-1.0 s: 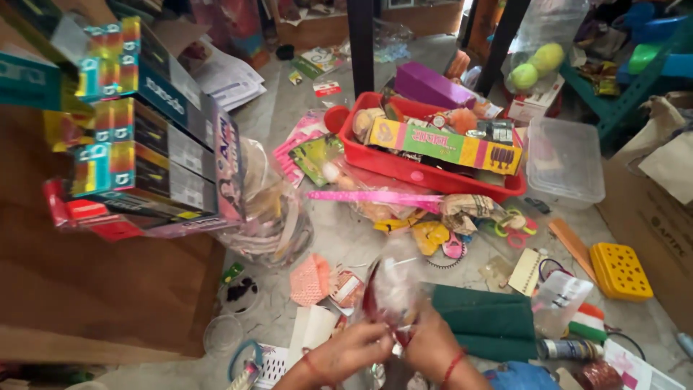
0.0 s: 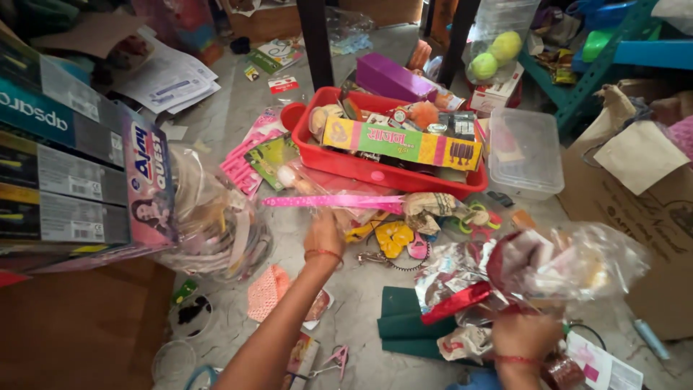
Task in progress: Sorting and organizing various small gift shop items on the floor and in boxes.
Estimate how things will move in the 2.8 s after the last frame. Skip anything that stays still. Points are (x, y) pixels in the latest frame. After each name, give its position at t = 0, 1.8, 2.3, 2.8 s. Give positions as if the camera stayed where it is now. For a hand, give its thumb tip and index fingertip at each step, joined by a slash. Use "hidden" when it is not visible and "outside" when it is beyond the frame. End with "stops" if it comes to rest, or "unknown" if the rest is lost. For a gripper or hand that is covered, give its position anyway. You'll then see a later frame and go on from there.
bunch of crumpled plastic and foil wrappers: (525, 273) (449, 276) (439, 290) (514, 283)
flat pink polka-dot packet: (334, 202) (126, 144) (148, 117) (166, 95)
left hand: (337, 226)/(332, 216) outside unknown
right hand: (513, 294)/(546, 290) (464, 291)/(474, 264) (458, 310)/(467, 278) (500, 311)/(533, 288)

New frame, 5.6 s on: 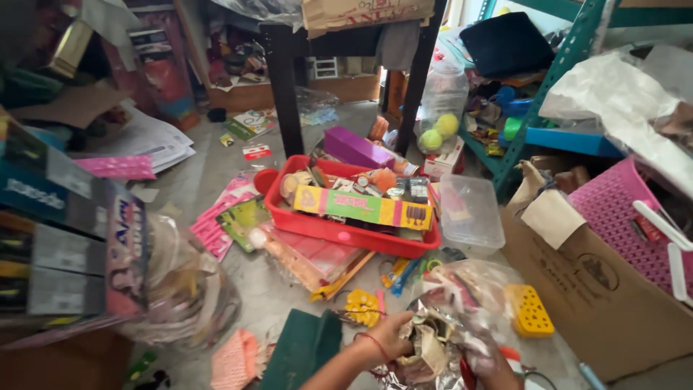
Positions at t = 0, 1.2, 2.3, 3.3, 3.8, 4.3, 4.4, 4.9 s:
bunch of crumpled plastic and foil wrappers: (455, 325) (444, 341) (375, 331) hidden hidden (312, 352) (306, 360) (302, 361)
dark navy cloth: hidden hidden hidden outside outside outside outside (544, 387)
small light blue tube: (591, 377) (591, 377) (591, 377) (591, 377) (591, 377) (591, 377) (591, 377) (541, 320)
left hand: (411, 347)/(419, 321) (393, 330)/(422, 326) (379, 329)/(387, 323) unknown
right hand: (453, 374)/(445, 357) (450, 338)/(446, 333) (376, 380)/(382, 321) outside outside outside outside (554, 388)/(572, 379)

